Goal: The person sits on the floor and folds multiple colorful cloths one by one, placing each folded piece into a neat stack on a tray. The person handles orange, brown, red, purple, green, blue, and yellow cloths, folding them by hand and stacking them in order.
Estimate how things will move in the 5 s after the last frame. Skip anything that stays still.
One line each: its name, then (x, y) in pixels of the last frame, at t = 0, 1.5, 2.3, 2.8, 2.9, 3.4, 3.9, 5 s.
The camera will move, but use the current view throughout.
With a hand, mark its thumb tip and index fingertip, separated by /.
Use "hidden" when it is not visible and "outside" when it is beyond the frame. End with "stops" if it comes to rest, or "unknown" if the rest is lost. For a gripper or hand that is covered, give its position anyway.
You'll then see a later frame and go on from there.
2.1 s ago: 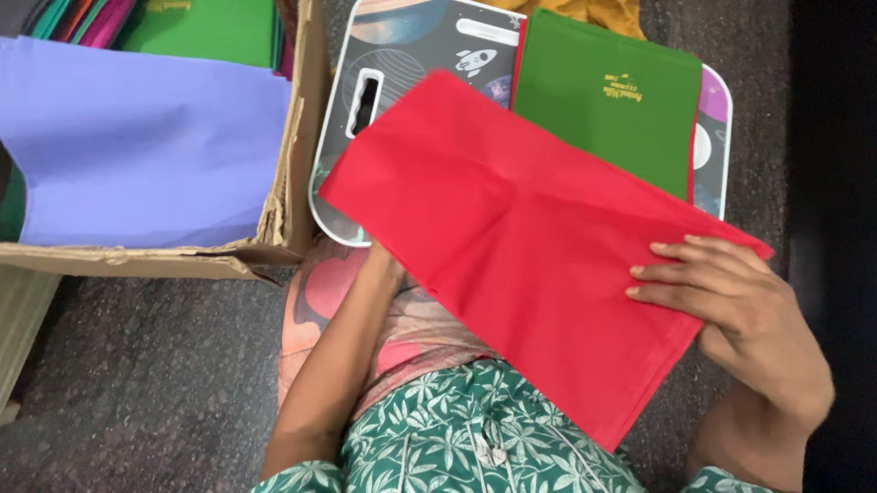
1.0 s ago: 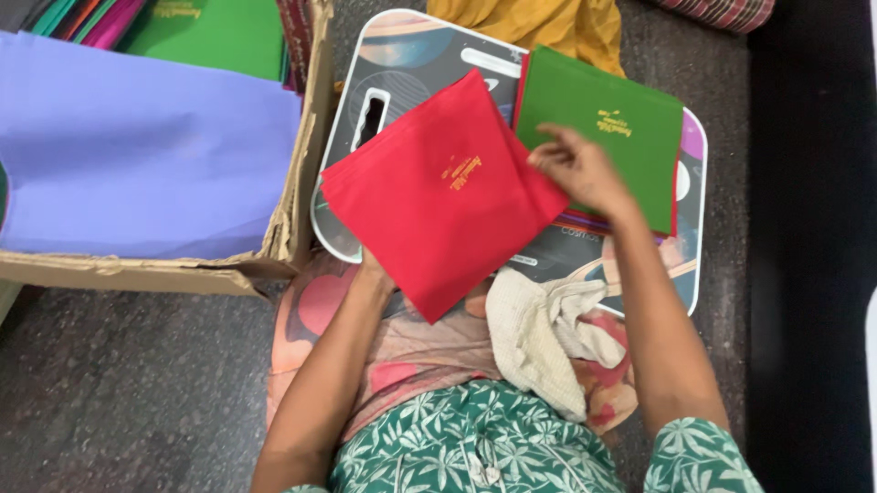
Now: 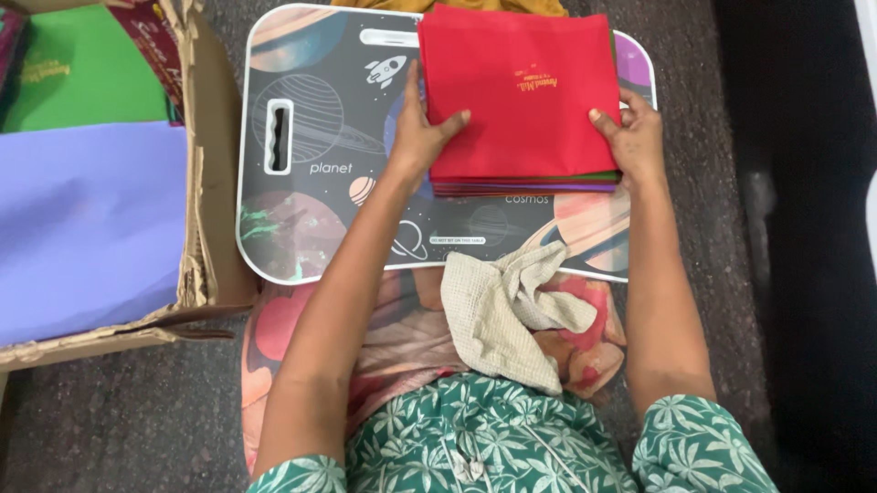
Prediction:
red cloth with gold logo: (521, 93) (542, 90) (574, 100) stops
thick stack of folded colorful cloths: (523, 137) (543, 131) (575, 132) stops
small bundle of multicolored cloths: (89, 230) (89, 230) (89, 230) (73, 227) (69, 227) outside (334, 247) (347, 221)
lavender cloth: (89, 227) (89, 227) (89, 227) (75, 220) (73, 219) outside (342, 224) (355, 203)
left hand: (465, 122)/(418, 65) (481, 126)/(442, 88) (179, 112)/(122, 62) (137, 212)/(86, 159) (133, 214)/(91, 167) (53, 255)/(22, 208) (321, 195)/(294, 103) (389, 201)/(371, 154)
right hand: (591, 116)/(603, 94) (611, 136)/(632, 119) (522, 160)/(539, 133) (491, 164)/(498, 143) (490, 164)/(499, 143) (489, 165)/(500, 145) (497, 171)/(505, 147) (413, 229)/(405, 192)

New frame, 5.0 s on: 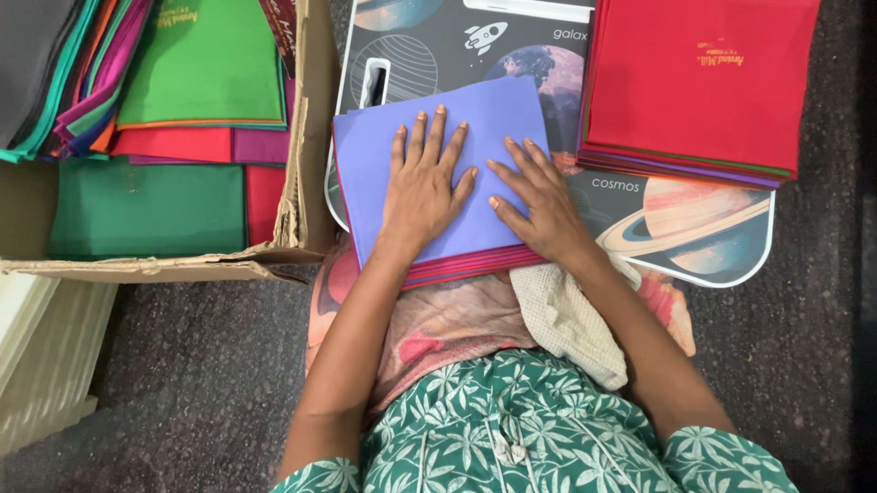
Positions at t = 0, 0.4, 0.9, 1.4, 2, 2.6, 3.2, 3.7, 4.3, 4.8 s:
small bundle of multicolored cloths: (443, 185) (443, 158) stops
lavender cloth: (441, 171) (440, 143) (440, 143) (440, 114) (460, 176) (724, 70) (722, 72) (728, 75) (749, 67) (726, 91)
left hand: (473, 172)/(461, 123) (468, 148)/(456, 99) (467, 131)/(454, 85) (449, 177)/(441, 183) (401, 178)/(395, 139) (612, 24)/outside (611, 76)/outside (612, 116)/(584, 65) (611, 127)/(588, 76) (446, 185)/(429, 144)
right hand: (493, 204)/(491, 165) (486, 178)/(484, 137) (480, 210)/(483, 166) (499, 160)/(495, 161) (557, 195)/(556, 170) (808, 70)/(813, 58) (768, 108)/(800, 84) (768, 120)/(808, 107) (771, 127)/(813, 109) (528, 185)/(537, 154)

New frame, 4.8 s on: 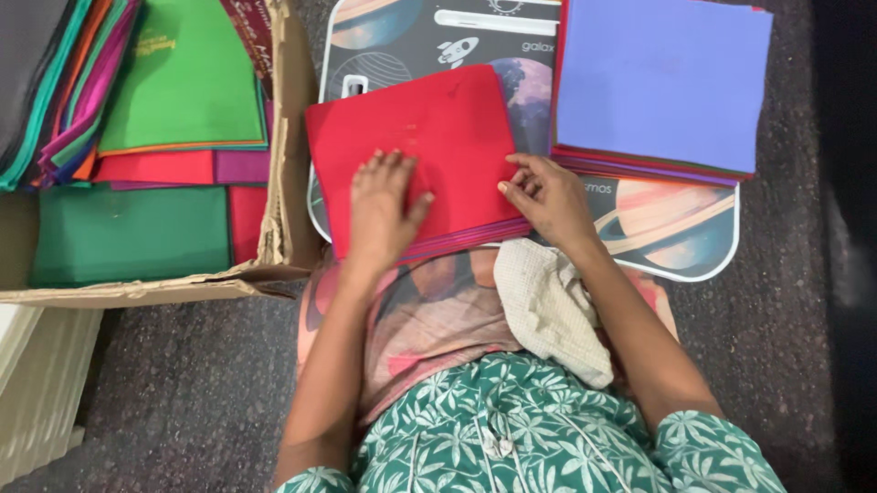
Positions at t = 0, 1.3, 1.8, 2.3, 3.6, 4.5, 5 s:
red cloth with pen mark: (414, 157) (425, 158) (611, 46) (659, 79) (668, 78) (661, 74) (661, 74)
left hand: (426, 192)/(408, 153) (467, 222)/(464, 201) (489, 107)/(512, 68) (562, 153)/(585, 122) (570, 115)/(582, 101) (452, 233)/(446, 208) (443, 219)/(433, 205)
right hand: (505, 188)/(512, 158) (511, 138)/(497, 125) (731, 18)/outside (742, 86)/(741, 84) (746, 66)/(765, 46) (516, 226)/(514, 194) (523, 196)/(525, 165)

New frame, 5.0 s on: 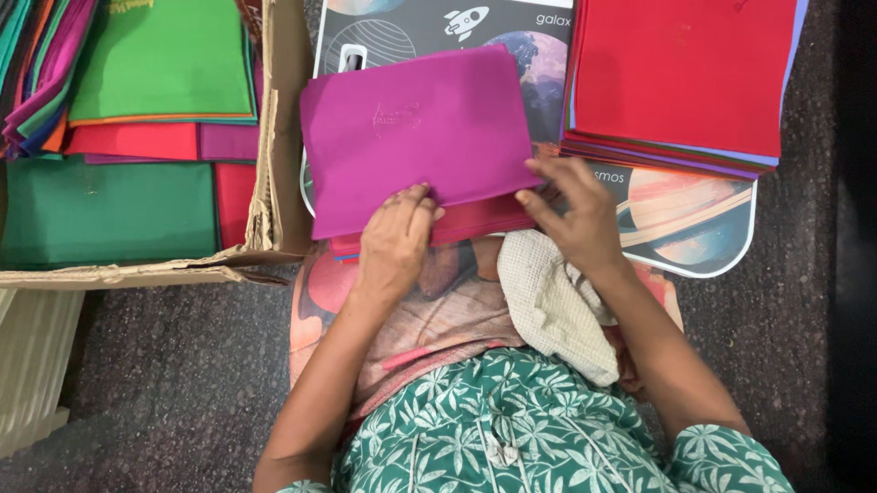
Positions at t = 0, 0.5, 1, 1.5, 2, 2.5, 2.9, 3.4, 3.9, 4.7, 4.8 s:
purple cloth: (418, 137) (441, 176) (454, 184) (677, 60) (674, 51) (668, 56) (670, 56) (681, 58) (678, 54) (683, 64) (683, 64)
left hand: (441, 217)/(431, 202) (430, 246)/(410, 231) (362, 255)/(332, 235) (512, 120)/(491, 68) (575, 119)/(573, 78) (580, 104)/(568, 53) (578, 89)/(569, 35) (577, 80)/(578, 30) (580, 73)/(585, 35) (412, 136)/(401, 100) (376, 172)/(358, 137)
right hand: (528, 196)/(531, 162) (528, 190)/(561, 118) (527, 214)/(527, 167) (795, 52)/(842, 1) (749, 75)/(791, 17) (744, 69)/(796, 23) (754, 50)/(767, 47) (761, 68)/(766, 68) (763, 61)/(774, 76) (522, 185)/(526, 156) (497, 200)/(502, 159)

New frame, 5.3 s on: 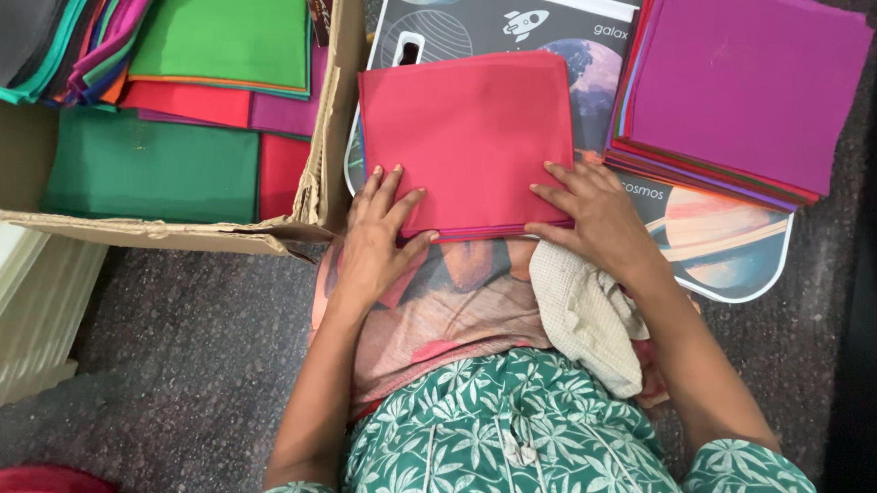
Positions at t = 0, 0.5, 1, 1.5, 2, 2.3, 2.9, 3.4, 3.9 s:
coral pink cloth: (466, 141) (468, 140) (468, 212) (503, 197) (744, 83) (729, 95) (733, 95) (742, 95) (735, 90)
left hand: (431, 237)/(416, 192) (414, 216)/(420, 194) (392, 224)/(389, 194) (457, 214)/(443, 160) (655, 63)/outside (637, 76)/(642, 6) (638, 153)/(656, 125) (634, 139)/(654, 118) (616, 140)/(634, 112)
right hand: (533, 230)/(537, 188) (531, 232)/(521, 183) (537, 293)/(526, 244) (611, 220)/(610, 187) (834, 125)/(854, 102) (817, 133)/(831, 110) (805, 157)/(843, 128) (804, 171)/(824, 156) (673, 166)/(681, 148)

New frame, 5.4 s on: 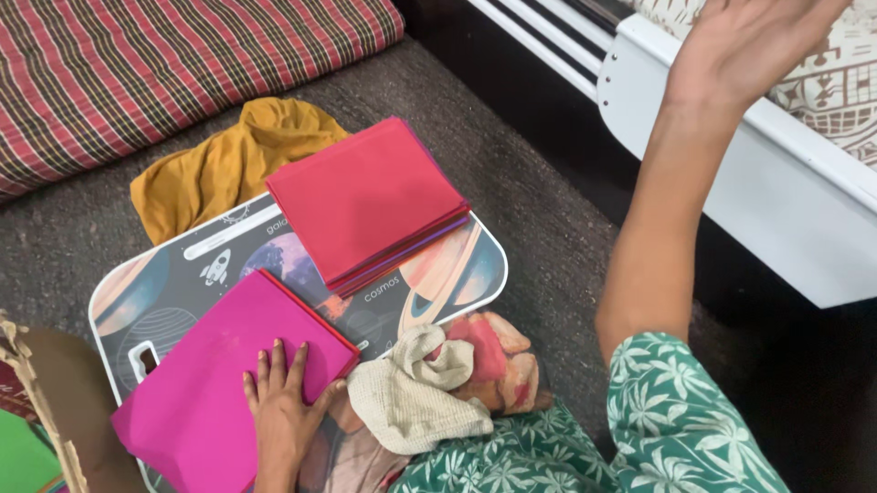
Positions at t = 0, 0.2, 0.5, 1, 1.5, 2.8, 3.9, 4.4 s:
magenta cloth: (226, 383) (226, 383) (224, 380) (256, 366) (273, 344) (384, 190) stops
bright scarlet cloth with gold logo: hidden (152, 405) (152, 405) (152, 405) (152, 405) (152, 405) (125, 447) (186, 406)
left hand: (341, 384)/(301, 346) (330, 376)/(303, 347) (319, 385)/(307, 352) (337, 384)/(324, 350) (198, 430)/(155, 417) (321, 290)/(292, 265) (378, 399)/(364, 387) (253, 391)/(249, 371)

